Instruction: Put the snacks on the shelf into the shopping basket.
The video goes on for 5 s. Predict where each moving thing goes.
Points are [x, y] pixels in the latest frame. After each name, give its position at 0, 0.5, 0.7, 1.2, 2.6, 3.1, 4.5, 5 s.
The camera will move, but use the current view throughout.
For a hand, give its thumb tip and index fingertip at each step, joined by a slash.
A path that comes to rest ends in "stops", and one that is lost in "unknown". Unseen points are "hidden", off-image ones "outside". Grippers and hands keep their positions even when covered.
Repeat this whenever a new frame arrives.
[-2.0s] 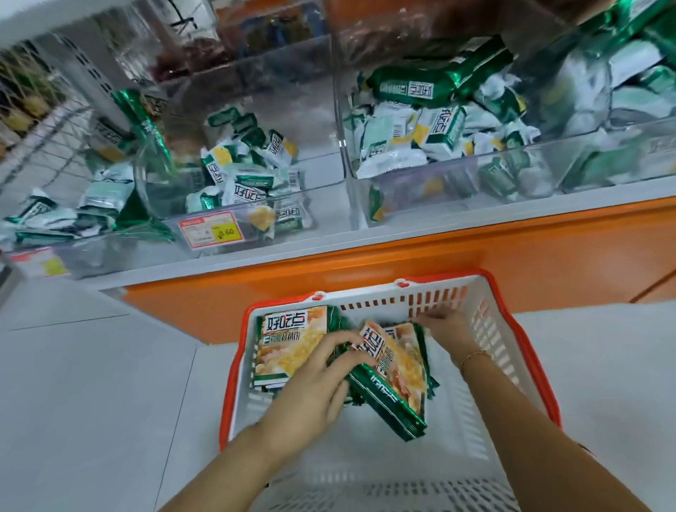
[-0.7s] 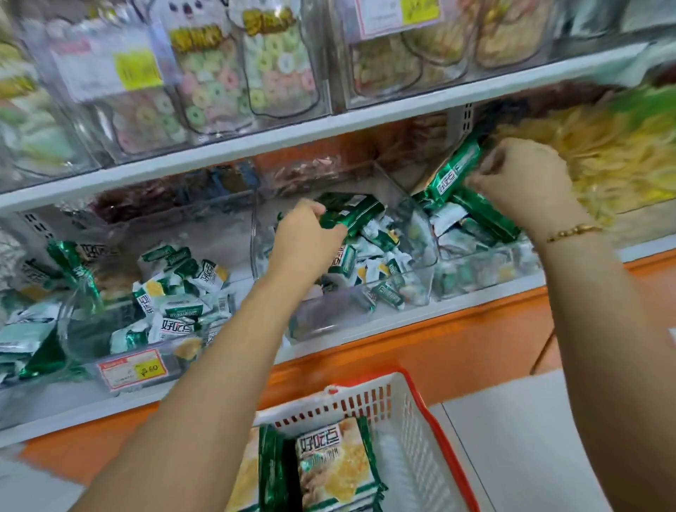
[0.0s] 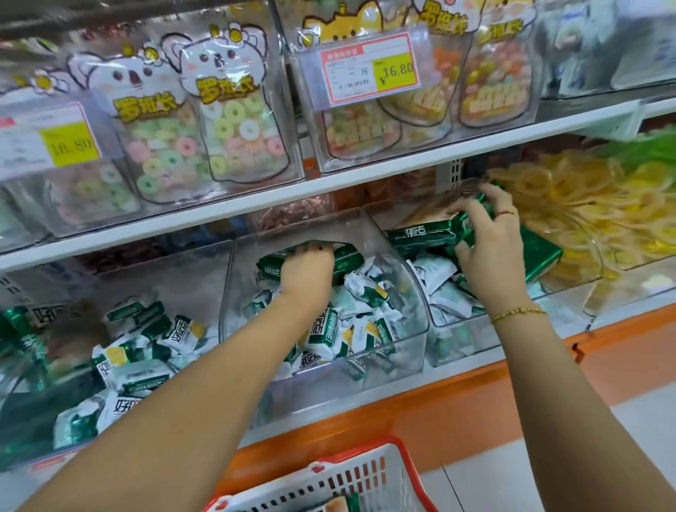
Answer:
large green cracker pack: [312, 261] [349, 270] [221, 378] outside outside outside hidden hidden
large green cracker pack: [438, 225] [535, 329] outside outside outside outside outside outside
large green cracker pack: [531, 253] [531, 253] [531, 253] [531, 253] [531, 253] [531, 253] [531, 253] [487, 251]
left hand: [304, 272]/[320, 246] [321, 295]/[328, 236] [188, 420]/[158, 347] outside outside outside/[347, 487] outside [393, 362]/[386, 334]
right hand: [471, 245]/[456, 213] [520, 363]/[588, 330] outside/[588, 481] outside outside outside outside [480, 288]/[513, 230]

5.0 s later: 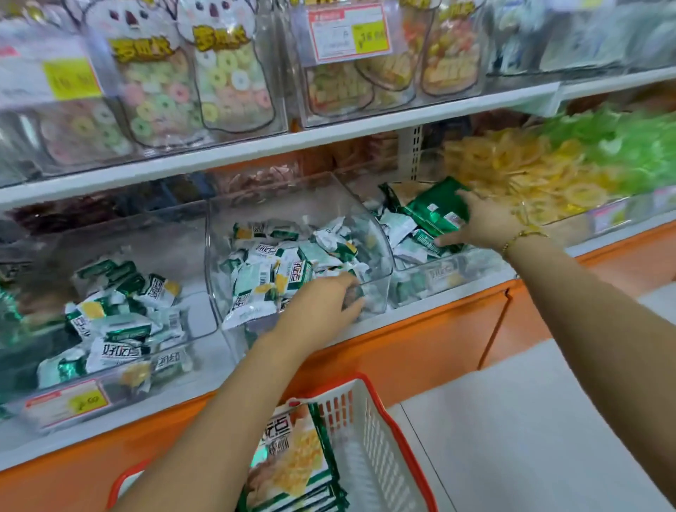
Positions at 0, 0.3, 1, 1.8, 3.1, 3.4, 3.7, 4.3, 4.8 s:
large green cracker pack: [441, 208] [438, 208] [443, 198] [310, 221] [162, 507] [168, 500] [161, 501] stops
large green cracker pack: [402, 194] [402, 194] [402, 194] [410, 195] [289, 450] [273, 453] stops
handful of small green-white snack packets: hidden hidden hidden hidden hidden hidden [97, 356] [132, 329] [122, 329]
handful of small green-white snack packets: hidden hidden hidden hidden [251, 281] [251, 281] [251, 281] [248, 269] [263, 272]
left hand: [363, 298]/[357, 277] [358, 290]/[360, 278] [372, 238]/[376, 240] [295, 237]/[306, 231] [124, 469]/[131, 496] [149, 494]/[136, 509] [147, 435]/[132, 458] [169, 349]/[163, 305] [120, 358]/[131, 295]
right hand: [435, 239]/[463, 191] [445, 254]/[451, 188] [485, 176]/[489, 189] [415, 194]/[412, 199] [276, 478]/[304, 480] [273, 470]/outside [237, 414]/[259, 442] [225, 286]/[251, 244] [257, 287]/[273, 244]

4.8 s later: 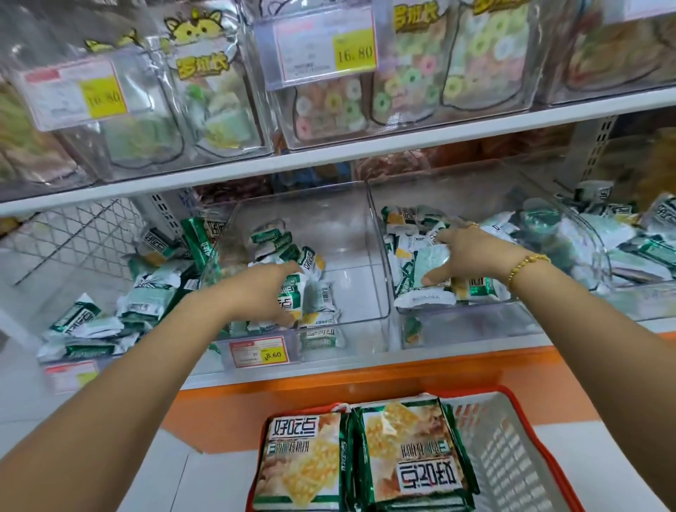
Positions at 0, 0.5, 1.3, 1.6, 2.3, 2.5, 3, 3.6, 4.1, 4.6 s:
handful of small green-white snack packets: [289, 296] [332, 332] outside outside outside stops
handful of small green-white snack packets: [433, 264] [531, 236] outside outside outside stops
handful of small green-white snack packets: hidden hidden hidden [280, 277] [280, 277] [282, 275] [290, 254] [280, 261] [269, 275] [268, 381]
handful of small green-white snack packets: hidden hidden hidden [436, 246] [436, 246] [423, 250] [417, 252] [422, 262] [411, 240] [521, 446]
left hand: [294, 323]/[301, 266] [387, 374]/[336, 275] outside outside [303, 300]/[283, 265] [307, 306]/[277, 252] [305, 274]/[292, 237] [256, 283]/[278, 249] [242, 292]/[268, 256] [266, 387]/[268, 359]
right hand: [421, 278]/[433, 234] [502, 227]/[532, 224] outside outside [431, 276]/[440, 222] [412, 279]/[418, 218] [414, 277]/[393, 226] [441, 284]/[399, 264] [419, 253]/[400, 234] [515, 468]/[495, 411]

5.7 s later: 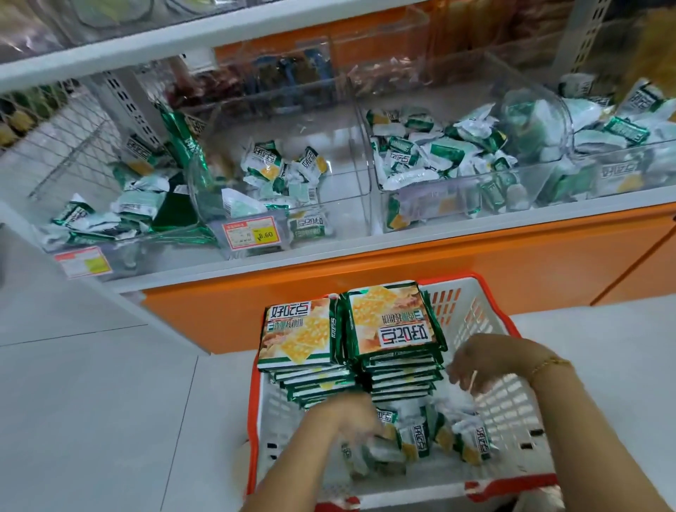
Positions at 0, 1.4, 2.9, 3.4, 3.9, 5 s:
large green cracker pack: [176, 208] [194, 209] [283, 330] [289, 323] [291, 322] [286, 323]
large green cracker pack: [185, 145] [135, 118] [446, 280] [432, 268] [429, 266] [399, 298]
handful of small green-white snack packets: [375, 452] hidden [361, 460] stops
left hand: [379, 432]/[373, 437] [174, 197]/[162, 210] [257, 355]/[251, 329] [277, 375]/[263, 342] [280, 364]/[262, 340] [321, 356]/[306, 302]
right hand: [446, 370]/[450, 380] [141, 117]/[162, 122] [466, 311]/[465, 274] [434, 288]/[440, 252] [421, 280]/[439, 251] [344, 301]/[353, 271]

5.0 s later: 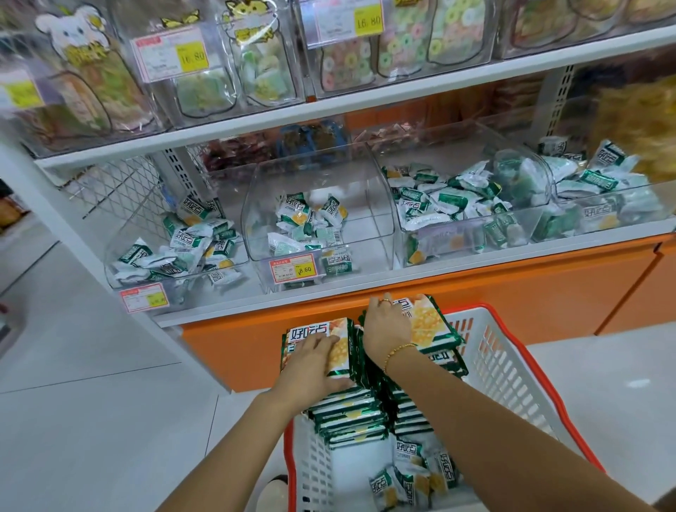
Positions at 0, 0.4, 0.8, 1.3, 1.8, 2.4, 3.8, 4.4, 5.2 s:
large green cracker pack: [420, 325] [406, 326] stops
handful of small green-white snack packets: [143, 262] [143, 262] [160, 247] [170, 259] [167, 259] [251, 218] hidden hidden hidden
handful of small green-white snack packets: [299, 239] [299, 239] [319, 226] [297, 241] [301, 229] [416, 257] hidden hidden hidden
handful of small green-white snack packets: hidden hidden hidden hidden [311, 214] [311, 214] [311, 214] [327, 215] [312, 205]
handful of small green-white snack packets: hidden hidden hidden hidden hidden [442, 190] [442, 190] [438, 195] [458, 167]
left hand: [355, 379]/[337, 331] [327, 281]/[306, 300] [196, 262]/[167, 235] [186, 263]/[160, 249] [180, 261]/[157, 253] [261, 245]/[254, 219] [332, 206]/[324, 203] [347, 218]/[325, 205] [318, 214]/[307, 202]
right hand: [371, 328]/[378, 302] [359, 262]/[381, 273] [322, 241]/[328, 211] [299, 257]/[302, 236] [303, 247]/[304, 219] [413, 285]/[404, 242] [420, 204]/[423, 177] [425, 215]/[430, 204] [445, 187]/[455, 175]

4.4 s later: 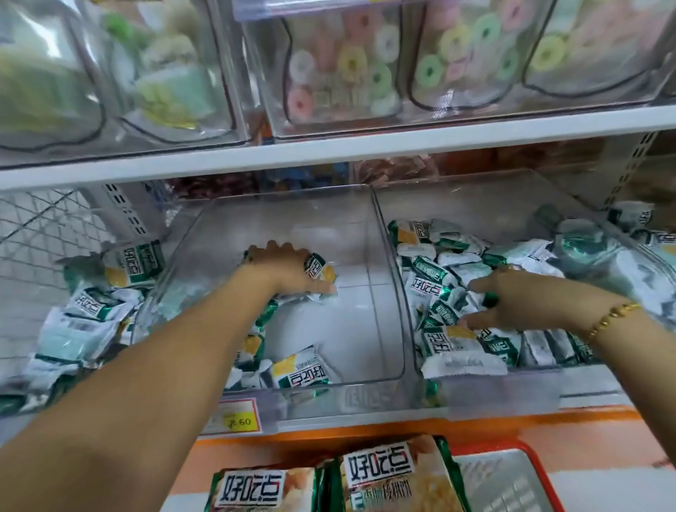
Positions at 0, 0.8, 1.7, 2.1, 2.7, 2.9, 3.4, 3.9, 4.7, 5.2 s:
handful of small green-white snack packets: [309, 272] [284, 269] outside outside outside stops
handful of small green-white snack packets: [481, 298] [533, 280] outside outside outside stops
handful of small green-white snack packets: hidden hidden [239, 336] [239, 336] [239, 336] [239, 336] [241, 338] [254, 313] [259, 301] outside
handful of small green-white snack packets: hidden hidden [470, 343] [470, 343] [470, 343] [470, 343] [445, 332] [450, 316] [445, 308] [540, 471]
left hand: [333, 292]/[307, 262] [290, 289]/[277, 264] outside outside [299, 454]/[292, 453] [273, 373]/[253, 305] [260, 373]/[256, 355] [270, 322]/[267, 281] [272, 312]/[256, 272] outside/[323, 506]
right hand: [453, 321]/[459, 292] [496, 290]/[515, 273] outside outside [541, 435]/[548, 434] [505, 359]/[498, 306] [429, 366]/[419, 321] [451, 342]/[445, 285] [445, 347]/[452, 268] outside/[534, 371]

